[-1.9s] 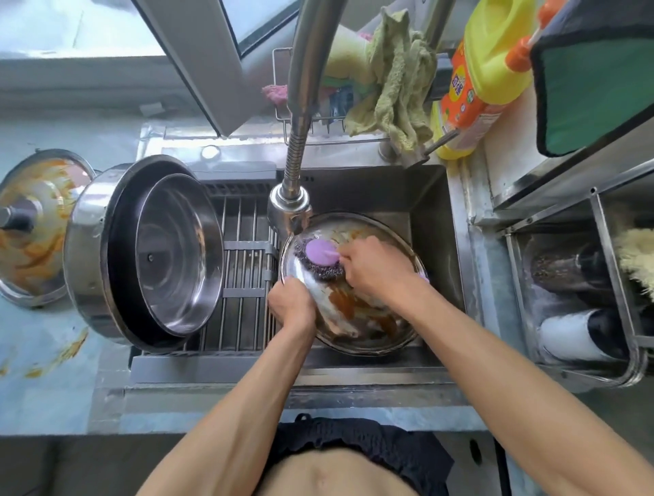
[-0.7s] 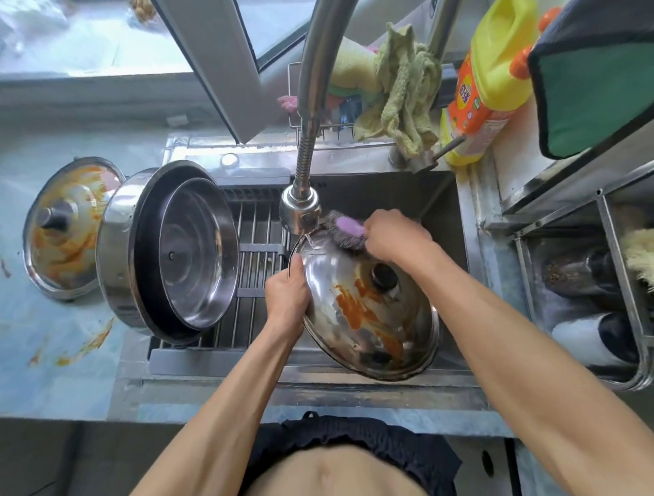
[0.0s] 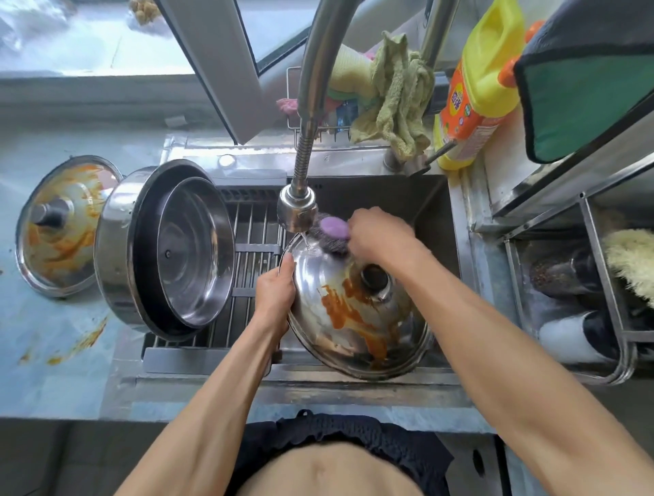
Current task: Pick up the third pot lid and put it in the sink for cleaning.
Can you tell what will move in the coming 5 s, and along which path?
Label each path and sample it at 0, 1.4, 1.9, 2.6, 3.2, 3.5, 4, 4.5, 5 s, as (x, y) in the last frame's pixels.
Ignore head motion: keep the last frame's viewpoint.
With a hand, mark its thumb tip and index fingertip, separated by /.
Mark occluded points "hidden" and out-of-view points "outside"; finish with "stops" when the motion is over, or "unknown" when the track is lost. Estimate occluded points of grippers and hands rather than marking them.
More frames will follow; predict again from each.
steel pot lid with black knob: (360, 301) (338, 286) (347, 258) (339, 258) (335, 259) (329, 263) (335, 275) (338, 281) (343, 277)
purple-handled steel wool scrubber: (337, 231) (318, 245) (355, 277) (367, 291) (368, 303) (363, 306) (360, 299) (333, 258) (408, 246)
left hand: (290, 251)/(297, 275) (267, 240)/(281, 261) (283, 231)/(292, 263) (276, 239)/(291, 265) (270, 242)/(291, 262) (263, 245)/(286, 264) (270, 253)/(291, 283) (279, 253)/(290, 290) (276, 255)/(297, 279)
right hand: (355, 237)/(357, 232) (346, 253)/(340, 256) (378, 291)/(368, 288) (386, 307)/(372, 293) (388, 324)/(373, 304) (382, 327)/(367, 304) (378, 314)/(366, 300) (352, 274)/(346, 267) (398, 264)/(403, 284)

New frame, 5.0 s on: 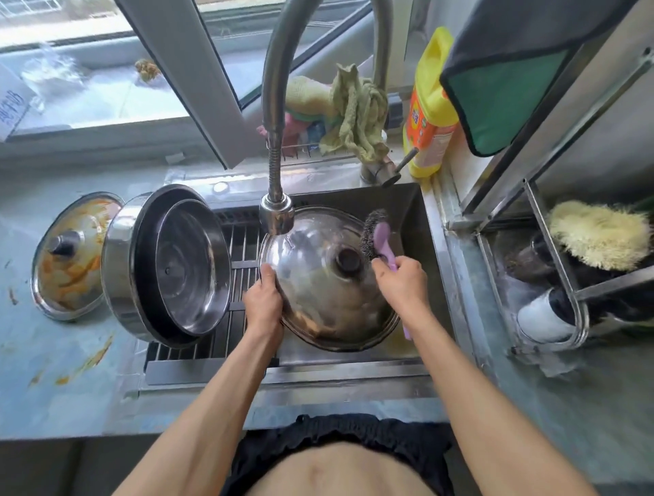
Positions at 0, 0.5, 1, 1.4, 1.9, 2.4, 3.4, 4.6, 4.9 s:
steel pot lid with black knob: (330, 279) (333, 281) (305, 266) (294, 269) (287, 276) (308, 274) (335, 277) (324, 286) (322, 285)
purple-handled steel wool scrubber: (384, 243) (369, 231) (352, 246) (324, 243) (316, 248) (288, 239) (357, 228) (315, 238) (317, 240)
left hand: (267, 262)/(287, 284) (281, 274)/(292, 291) (243, 249)/(257, 266) (229, 257)/(245, 282) (224, 262)/(239, 285) (247, 239)/(250, 276) (277, 267)/(281, 282) (265, 244)/(268, 274) (260, 241)/(259, 270)
right hand: (377, 261)/(383, 279) (338, 259)/(367, 246) (367, 259)/(362, 267) (339, 251)/(339, 259) (334, 255)/(334, 259) (318, 247)/(310, 246) (335, 263)/(359, 247) (337, 248)/(330, 243) (338, 248)/(331, 245)

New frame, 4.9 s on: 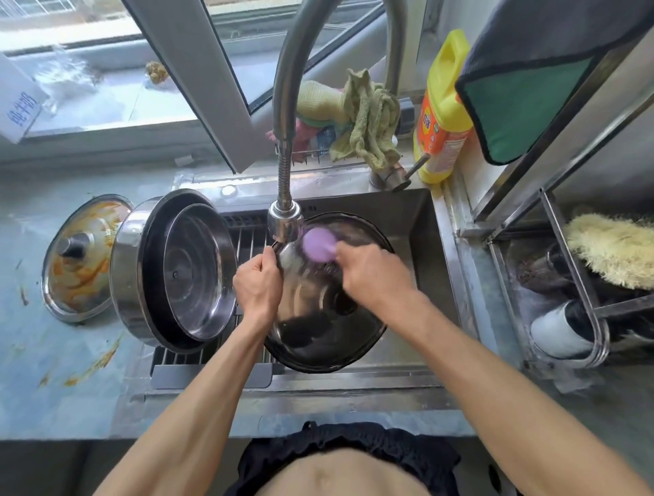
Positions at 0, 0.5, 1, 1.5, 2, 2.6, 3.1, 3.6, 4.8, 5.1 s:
steel pot lid with black knob: (329, 292) (326, 295) (327, 294) (337, 271) (332, 269) (327, 270) (323, 266) (314, 274) (321, 281) (334, 286)
purple-handled steel wool scrubber: (324, 246) (353, 224) (332, 219) (313, 248) (310, 299) (337, 312) (384, 299) (382, 294) (381, 271) (389, 241)
left hand: (266, 247)/(265, 277) (266, 236)/(265, 265) (272, 236)/(277, 259) (272, 242)/(293, 257) (268, 262)/(286, 270) (258, 271)/(274, 277) (249, 274)/(272, 280) (239, 273)/(262, 286) (256, 244)/(273, 270) (270, 235)/(278, 271)
right hand: (345, 256)/(338, 252) (378, 235)/(370, 228) (357, 227)/(346, 223) (334, 259)/(328, 253) (329, 307)/(324, 296) (357, 322)/(350, 310) (397, 316)/(388, 316) (395, 312)/(386, 315) (398, 282)/(392, 287) (401, 251)/(395, 250)

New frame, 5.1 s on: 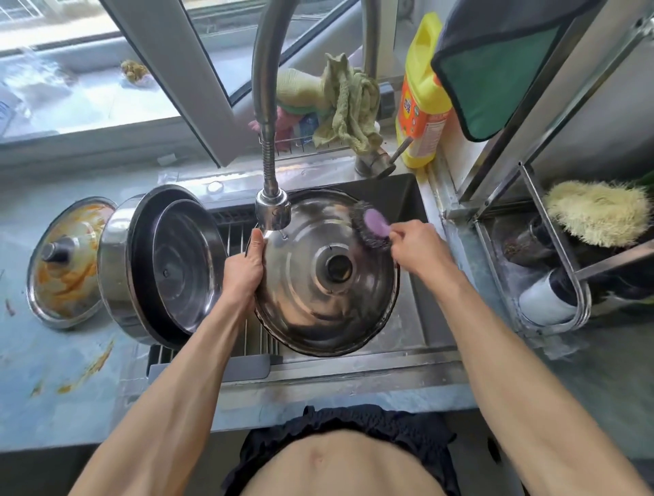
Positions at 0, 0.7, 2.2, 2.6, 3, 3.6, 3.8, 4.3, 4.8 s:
steel pot lid with black knob: (326, 273) (329, 274) (322, 277) (306, 268) (302, 261) (321, 278) (316, 275) (301, 268) (292, 255)
purple-handled steel wool scrubber: (377, 225) (370, 212) (311, 216) (368, 227) (374, 277) (313, 227) (343, 209) (351, 286) (325, 268)
left hand: (259, 225)/(269, 261) (276, 222)/(277, 252) (270, 239)/(268, 278) (236, 225)/(259, 255) (239, 240)/(258, 253) (280, 233)/(278, 275) (266, 238)/(267, 273) (247, 231)/(264, 259) (232, 230)/(249, 261)
right hand: (389, 233)/(383, 234) (390, 225)/(377, 219) (335, 227)/(321, 224) (380, 235)/(375, 245) (393, 289)/(382, 291) (337, 242)/(326, 239) (365, 226)/(355, 226) (366, 299)/(363, 298) (341, 283)/(345, 291)

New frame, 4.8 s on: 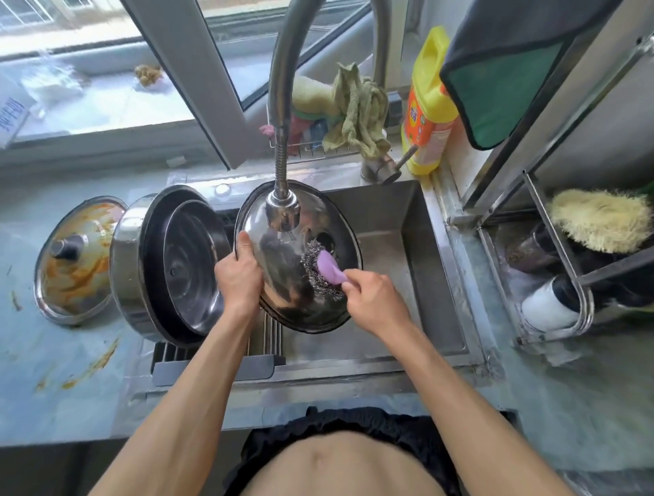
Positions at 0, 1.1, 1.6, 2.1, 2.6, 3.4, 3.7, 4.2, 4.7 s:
steel pot lid with black knob: (298, 257) (280, 257) (270, 263) (272, 262) (270, 263) (304, 275) (317, 281) (294, 254) (307, 270)
purple-handled steel wool scrubber: (331, 270) (339, 243) (315, 244) (317, 240) (314, 244) (307, 244) (318, 198) (375, 262) (325, 294)
left hand: (241, 231)/(257, 262) (218, 237)/(231, 275) (213, 242)/(227, 277) (223, 236)/(228, 276) (222, 235)/(226, 276) (257, 245)/(262, 281) (261, 245)/(270, 282) (226, 234)/(248, 255) (251, 236)/(277, 266)
right hand: (347, 285)/(350, 293) (350, 247)/(353, 256) (328, 246)/(328, 252) (330, 244)/(331, 248) (326, 248)/(328, 256) (324, 245)/(325, 247) (337, 209)/(333, 209) (370, 252)/(389, 285) (338, 301)/(340, 301)

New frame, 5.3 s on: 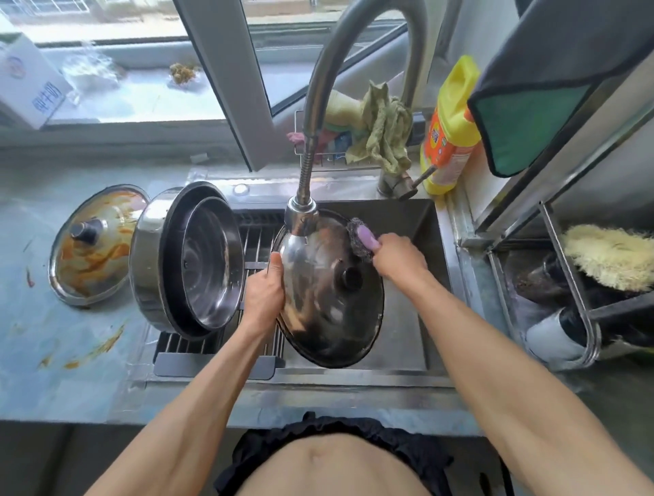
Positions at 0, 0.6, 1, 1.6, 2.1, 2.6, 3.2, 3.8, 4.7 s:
steel pot lid with black knob: (329, 288) (380, 296) (386, 290) (374, 293) (368, 321) (341, 316) (346, 316) (346, 312) (349, 304)
purple-handled steel wool scrubber: (367, 239) (450, 225) (460, 220) (466, 254) (383, 275) (329, 268) (320, 264) (304, 269) (308, 274)
left hand: (275, 251)/(285, 288) (384, 279)/(358, 302) (378, 301)/(353, 310) (322, 315)/(329, 314) (312, 326)/(314, 320) (291, 317)/(297, 297) (293, 311)/(299, 292) (292, 311)/(300, 292) (288, 270)/(304, 280)
right hand: (378, 246)/(381, 253) (408, 227)/(421, 241) (427, 252)/(445, 247) (443, 279)/(452, 275) (405, 292)/(396, 288) (350, 285)/(336, 279) (346, 284)/(331, 272) (334, 293)/(313, 275) (337, 287)/(316, 275)

